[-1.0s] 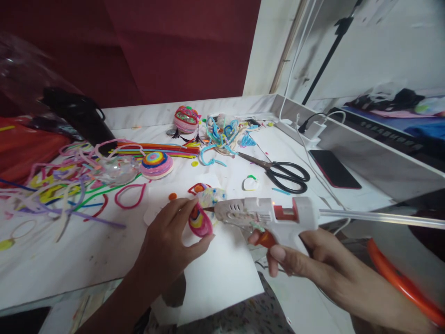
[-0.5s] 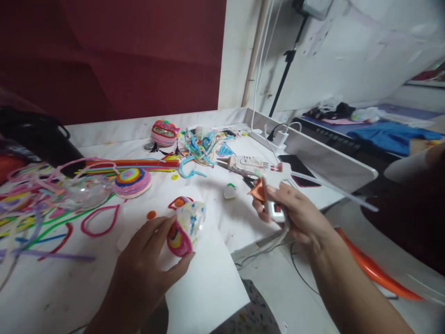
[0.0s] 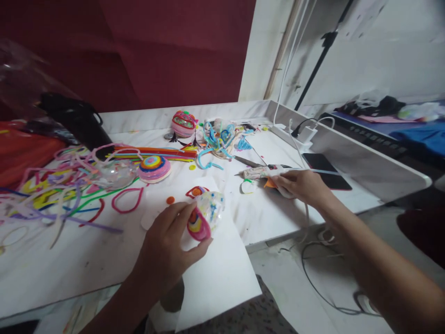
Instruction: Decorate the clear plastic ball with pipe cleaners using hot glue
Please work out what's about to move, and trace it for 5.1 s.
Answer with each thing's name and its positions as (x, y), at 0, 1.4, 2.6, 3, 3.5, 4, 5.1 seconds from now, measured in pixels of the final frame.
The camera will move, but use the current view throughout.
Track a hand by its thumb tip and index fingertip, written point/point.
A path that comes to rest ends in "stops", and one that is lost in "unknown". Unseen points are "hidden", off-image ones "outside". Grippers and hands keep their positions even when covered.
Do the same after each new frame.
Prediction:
clear plastic ball with pipe cleaner decoration: (207, 213) (210, 214) (214, 217) (217, 220) (221, 221) stops
left hand: (202, 229)/(198, 205) (206, 230)/(202, 209) (209, 235)/(207, 211) (214, 237)/(213, 215) (217, 242)/(222, 220) (217, 244)/(224, 223) (217, 241)/(226, 220)
right hand: (272, 178)/(279, 186) (207, 218)/(212, 186) (217, 223)/(217, 189) (222, 227)/(222, 193) (229, 234)/(231, 200) (231, 238)/(234, 203) (233, 240)/(233, 203)

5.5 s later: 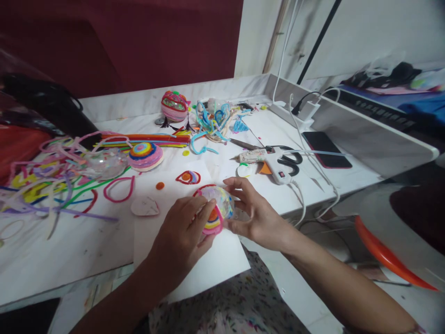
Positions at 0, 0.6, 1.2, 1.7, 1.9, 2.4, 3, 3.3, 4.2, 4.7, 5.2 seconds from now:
clear plastic ball with pipe cleaner decoration: (214, 207) (214, 209) (214, 209) (214, 209) (214, 209) (215, 209) (209, 200) (208, 200) (197, 185) (193, 179) (192, 176)
left hand: (210, 225)/(217, 205) (209, 229)/(219, 210) (208, 229)/(218, 209) (207, 228)/(216, 206) (209, 228)/(217, 208) (208, 226)/(217, 208) (205, 216)/(207, 193) (205, 215)/(208, 192) (200, 200)/(196, 176) (199, 194)/(192, 172) (200, 190)/(192, 170)
right hand: (226, 224)/(225, 187) (226, 228)/(226, 191) (222, 216)/(228, 191) (220, 215)/(228, 189) (220, 215)/(228, 188) (223, 213)/(227, 188) (213, 208)/(217, 176) (211, 206)/(216, 176) (199, 180)/(205, 164) (193, 175)/(203, 163) (193, 172)/(203, 163)

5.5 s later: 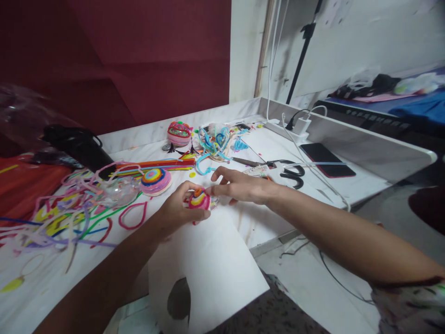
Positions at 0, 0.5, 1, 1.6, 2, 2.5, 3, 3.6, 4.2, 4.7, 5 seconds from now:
white hot glue gun: (271, 173) (271, 173) (271, 173) (271, 173) (273, 173) (286, 173) (270, 205) (265, 212) (263, 220) (258, 223) (255, 223)
left hand: (212, 213)/(202, 192) (212, 215)/(202, 192) (210, 218)/(201, 193) (208, 209)/(199, 190) (207, 207)/(197, 189) (205, 210)/(196, 191) (203, 213)/(196, 191) stops
right hand: (203, 195)/(211, 183) (205, 198)/(211, 184) (206, 200)/(212, 183) (245, 186)/(245, 171) (276, 187)/(281, 181) (280, 196)/(295, 191) (267, 230)/(278, 229) (262, 238)/(263, 233) (261, 245)/(264, 248) (260, 248)/(261, 250) (258, 248)/(253, 237)

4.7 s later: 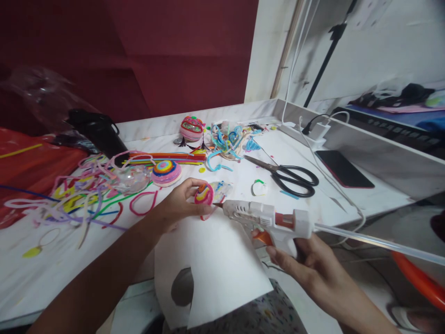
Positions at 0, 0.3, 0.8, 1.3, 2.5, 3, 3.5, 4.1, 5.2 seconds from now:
white hot glue gun: (271, 221) (269, 221) (270, 221) (270, 223) (279, 211) (308, 179) (296, 173) stops
clear plastic ball with pipe cleaner decoration: (210, 196) (210, 196) (211, 196) (211, 196) (212, 196) (212, 196) (214, 194) (216, 198) (216, 185)
left hand: (215, 208)/(206, 187) (216, 209)/(206, 187) (217, 210)/(206, 187) (218, 209)/(207, 187) (218, 208)/(208, 188) (219, 208)/(209, 188) (220, 210)/(209, 188) (221, 213)/(211, 190) (217, 189)/(213, 172)
right hand: (270, 246)/(271, 248) (268, 246)/(264, 234) (270, 248)/(271, 251) (271, 252)/(266, 238) (272, 240)/(284, 260) (296, 202)/(323, 207) (294, 179)/(305, 179) (218, 212)/(217, 214) (221, 188)/(223, 196)

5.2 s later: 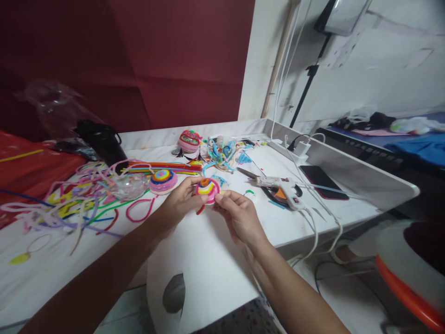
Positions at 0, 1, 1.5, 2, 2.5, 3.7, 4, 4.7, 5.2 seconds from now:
clear plastic ball with pipe cleaner decoration: (210, 192) (199, 187) (197, 190) (198, 192) (199, 191) (203, 194) (203, 194) (206, 195) (224, 204)
left hand: (211, 196)/(208, 181) (199, 194)/(195, 177) (196, 193)/(196, 179) (194, 191)/(195, 181) (202, 199)/(196, 181) (206, 206)/(195, 180) (206, 207)/(199, 183) (207, 208)/(202, 183) (195, 187)/(201, 183)
right hand: (215, 194)/(216, 202) (205, 189)/(205, 193) (204, 192)/(204, 195) (205, 193)/(206, 197) (206, 193)/(206, 197) (213, 190)/(211, 197) (212, 192)/(208, 193) (222, 184)/(211, 186) (237, 182)/(226, 186)

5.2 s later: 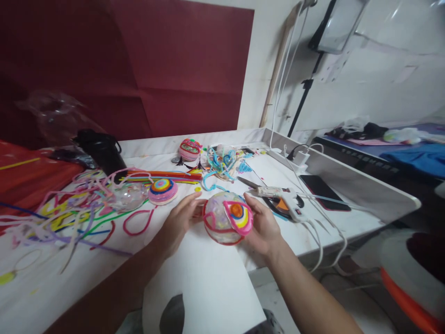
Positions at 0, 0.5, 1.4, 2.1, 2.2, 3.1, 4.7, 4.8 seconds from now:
clear plastic ball with pipe cleaner decoration: (227, 218) (219, 218) (135, 180) (148, 199) (156, 198) hidden (186, 203) (185, 203)
rainbow pipe cleaner eye piece with white backing: (153, 240) (153, 240) (153, 240) (155, 245) (161, 237) (176, 197) stops
left hand: (197, 200)/(203, 194) (202, 205)/(208, 206) (111, 185)/(109, 166) (124, 202)/(131, 190) (135, 201)/(136, 192) unknown
right hand: (240, 194)/(229, 199) (227, 189)/(217, 191) (192, 227)/(190, 227) (174, 237)/(173, 244) (180, 230)/(180, 240) (189, 196)/(189, 201) (185, 204)/(195, 185) (184, 203)/(196, 185)

